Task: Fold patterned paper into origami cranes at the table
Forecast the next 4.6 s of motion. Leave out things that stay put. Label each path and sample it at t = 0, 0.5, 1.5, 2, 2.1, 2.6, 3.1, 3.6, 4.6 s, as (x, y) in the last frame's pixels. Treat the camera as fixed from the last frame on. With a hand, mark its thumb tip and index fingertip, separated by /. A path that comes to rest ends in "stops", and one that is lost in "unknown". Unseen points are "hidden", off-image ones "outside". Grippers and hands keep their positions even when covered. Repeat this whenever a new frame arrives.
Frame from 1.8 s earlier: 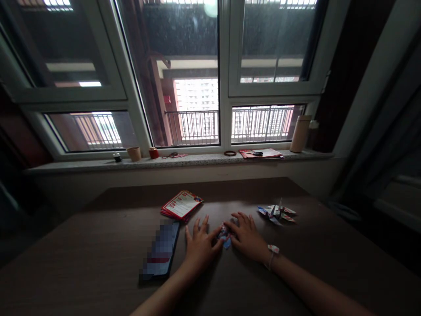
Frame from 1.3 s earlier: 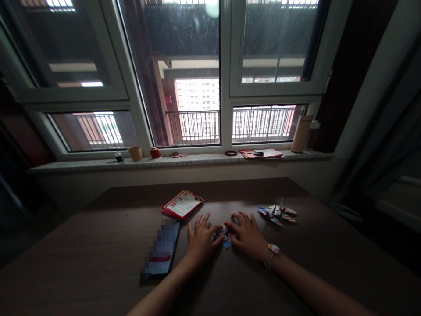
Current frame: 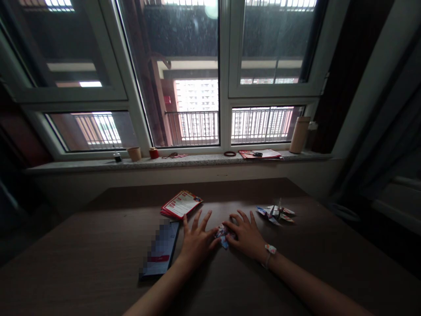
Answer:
left hand: (219, 239)/(220, 230) (219, 240)/(218, 239) (221, 236)/(223, 226) (221, 237)/(222, 227) (221, 237)/(221, 227) (221, 236)/(221, 226) (221, 236)/(222, 224) (220, 236)/(221, 224) (217, 237)/(218, 233)
right hand: (226, 237)/(223, 224) (226, 238)/(223, 224) (227, 236)/(227, 229) (228, 237)/(237, 236) (229, 236)/(237, 236) (230, 236)/(225, 224) (229, 236)/(223, 225) (229, 236)/(225, 227) (229, 236)/(226, 226)

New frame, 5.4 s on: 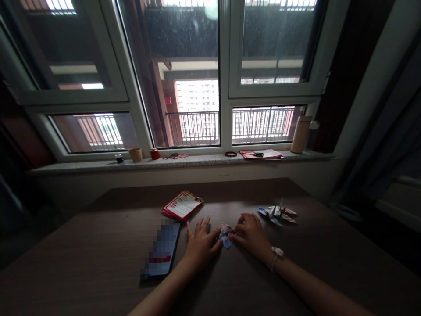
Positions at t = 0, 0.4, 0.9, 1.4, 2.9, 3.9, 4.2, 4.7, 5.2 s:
left hand: (221, 241)/(222, 228) (222, 241)/(222, 228) (221, 240)/(222, 226) (223, 242)/(221, 228) (225, 248)/(223, 230) stops
right hand: (231, 236)/(234, 233) (232, 235)/(240, 235) (235, 231)/(232, 231) (239, 233)/(231, 231) (231, 230)/(230, 230) (231, 230)/(230, 229) (232, 232)/(231, 232) (236, 234)/(233, 236) (237, 237)/(235, 236)

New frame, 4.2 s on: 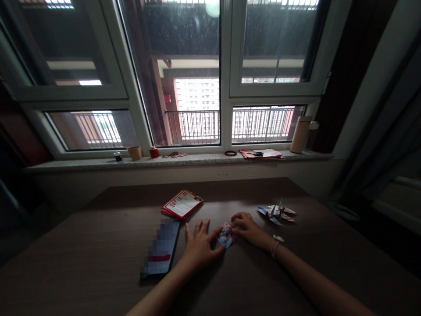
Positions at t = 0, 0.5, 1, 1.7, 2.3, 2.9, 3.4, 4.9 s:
left hand: (225, 247)/(223, 228) (225, 248)/(222, 229) (225, 248)/(222, 228) (226, 247)/(222, 228) (227, 245)/(223, 228) (226, 246)/(222, 228) (225, 238)/(222, 228) (227, 242)/(222, 228)

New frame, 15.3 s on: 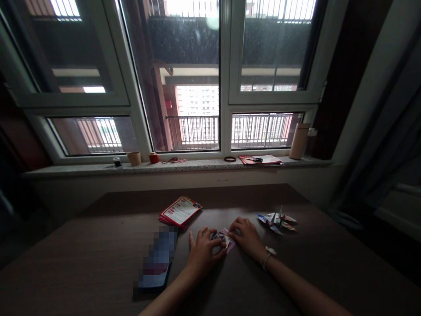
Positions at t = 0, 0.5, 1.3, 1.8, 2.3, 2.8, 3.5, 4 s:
right hand: (229, 233)/(229, 234) (231, 232)/(228, 232) (231, 233)/(229, 233) (228, 240)/(228, 237) (230, 239)/(228, 236) (229, 242)/(228, 236) (229, 243)/(229, 236) (228, 246)/(229, 236)

